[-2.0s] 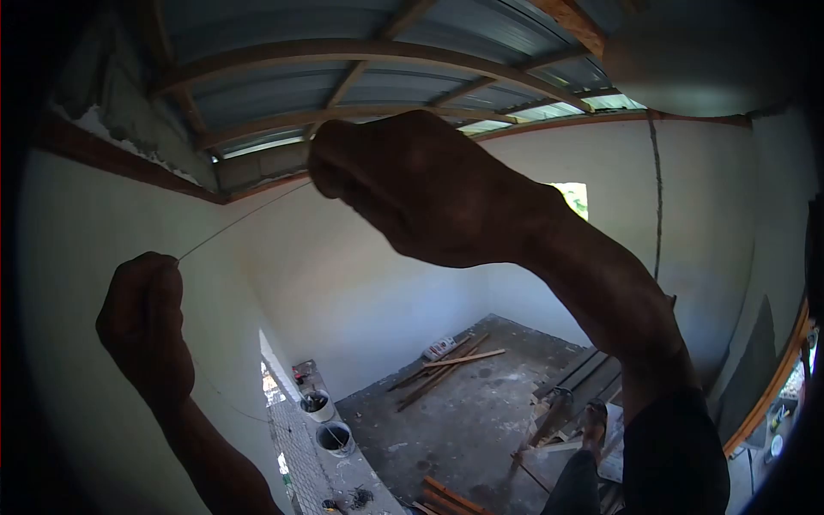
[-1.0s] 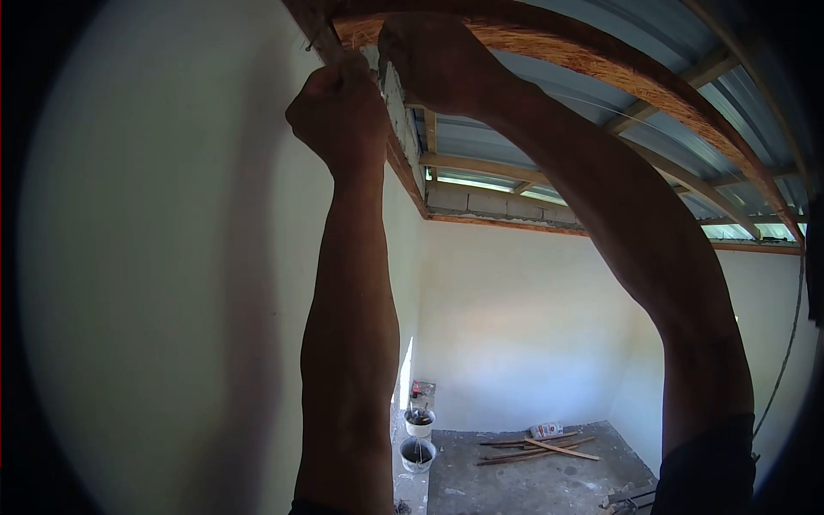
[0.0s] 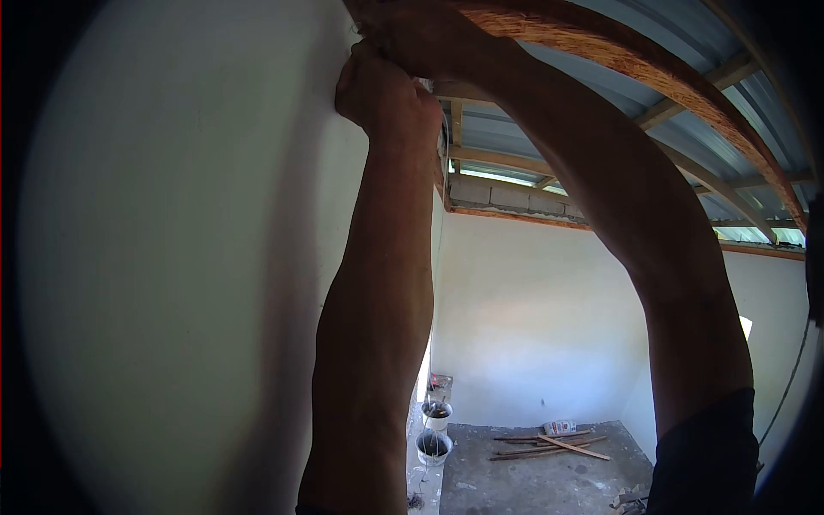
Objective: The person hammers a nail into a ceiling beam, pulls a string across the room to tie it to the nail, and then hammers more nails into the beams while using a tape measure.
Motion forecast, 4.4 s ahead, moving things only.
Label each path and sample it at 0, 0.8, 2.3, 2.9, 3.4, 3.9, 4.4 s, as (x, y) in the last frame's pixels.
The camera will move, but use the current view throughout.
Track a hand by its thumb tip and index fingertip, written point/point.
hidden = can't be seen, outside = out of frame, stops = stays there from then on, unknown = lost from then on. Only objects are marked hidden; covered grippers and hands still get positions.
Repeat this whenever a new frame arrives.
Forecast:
thin white string: (360, 39) (386, 37) (377, 47) (379, 61) (373, 44) (376, 35) (379, 28)
left hand: (382, 45)/(384, 35) (388, 40)/(383, 34) (376, 74)/(380, 66) (386, 100)/(390, 100) (373, 69)/(381, 68) (401, 32)/(393, 37) (383, 34)/(382, 41)
right hand: (386, 31)/(391, 31) (596, 68)/(590, 63) (390, 36)/(391, 30) (410, 13)/outside (385, 36)/(393, 28) (387, 21)/(407, 31) (559, 33)/(553, 15)

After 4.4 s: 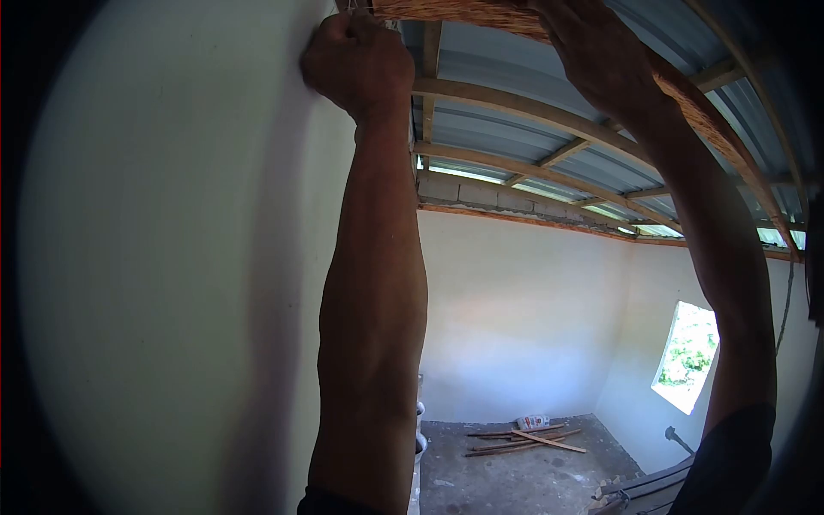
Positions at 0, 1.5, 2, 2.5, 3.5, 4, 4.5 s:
thin white string: (360, 10) (374, 22) (352, 15) (415, 144) (427, 157) (539, 98) (711, 128)
left hand: (365, 16)/(362, 24) (392, 42)/(400, 46) (371, 29)/(381, 38) (356, 6)/(375, 7) (354, 8)/(373, 2) (374, 8)/(388, 17) (580, 52)/(611, 22)
right hand: (552, 23)/(547, 5) (536, 40)/(536, 51) (621, 13)/outside (639, 25)/(632, 14) (610, 45)/(623, 28) (635, 170)/(641, 171) (728, 164)/(723, 158)

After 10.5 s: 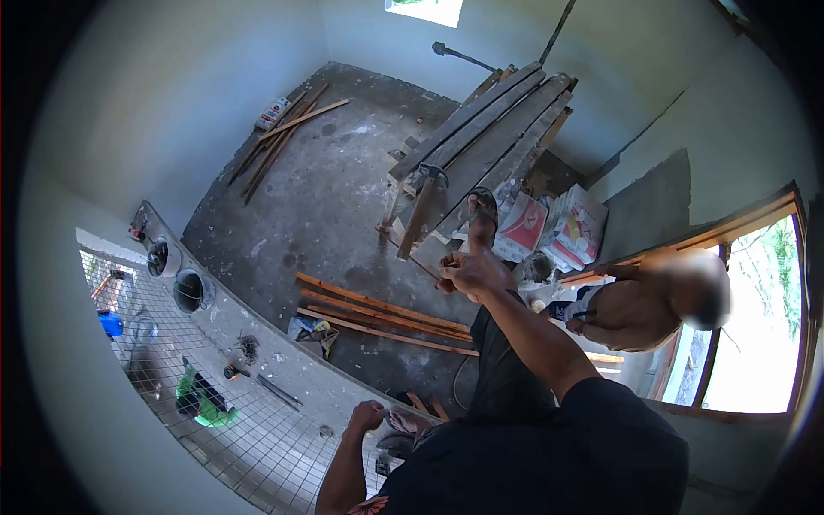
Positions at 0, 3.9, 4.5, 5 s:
left hand: (386, 412)/(382, 411) (339, 417)/(336, 422) (302, 446)/(301, 444) (271, 463)/(269, 462)

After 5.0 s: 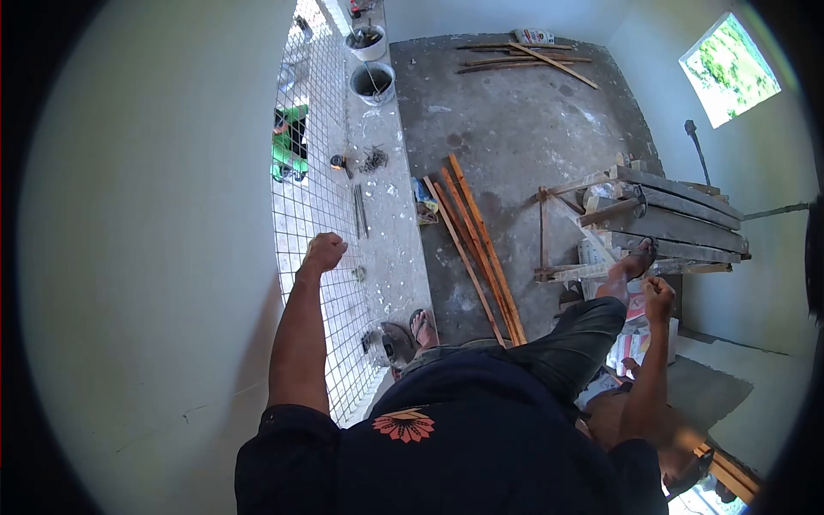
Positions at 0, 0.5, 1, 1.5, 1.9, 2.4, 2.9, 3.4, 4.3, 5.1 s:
left hand: (346, 245)/(341, 244) (311, 218)/(303, 215) (425, 269)/(415, 264) unknown
right hand: (640, 285)/(648, 278) (659, 320)/(658, 320) (691, 323)/(687, 319) unknown

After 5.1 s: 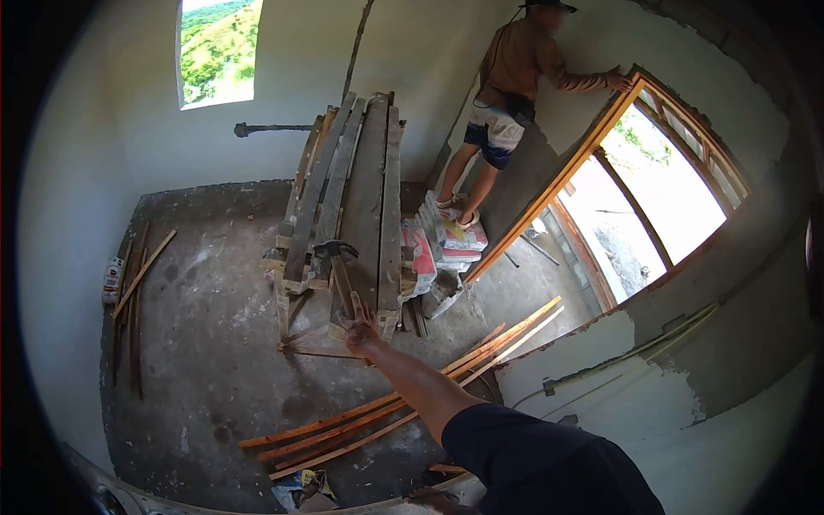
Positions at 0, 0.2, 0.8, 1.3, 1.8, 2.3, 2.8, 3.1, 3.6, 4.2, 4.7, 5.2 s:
left hand: (314, 496)/(316, 498) (305, 496)/(308, 498) (298, 512)/outside outside outside outside outside outside outside outside outside outside
right hand: (340, 338)/(341, 341) (341, 338)/(342, 342) (332, 340)/(333, 346) (368, 307)/(364, 308) (354, 312)/(360, 314) outside outside/(366, 514) (338, 493)/(342, 486) (289, 462)/(287, 460) outside outside unknown

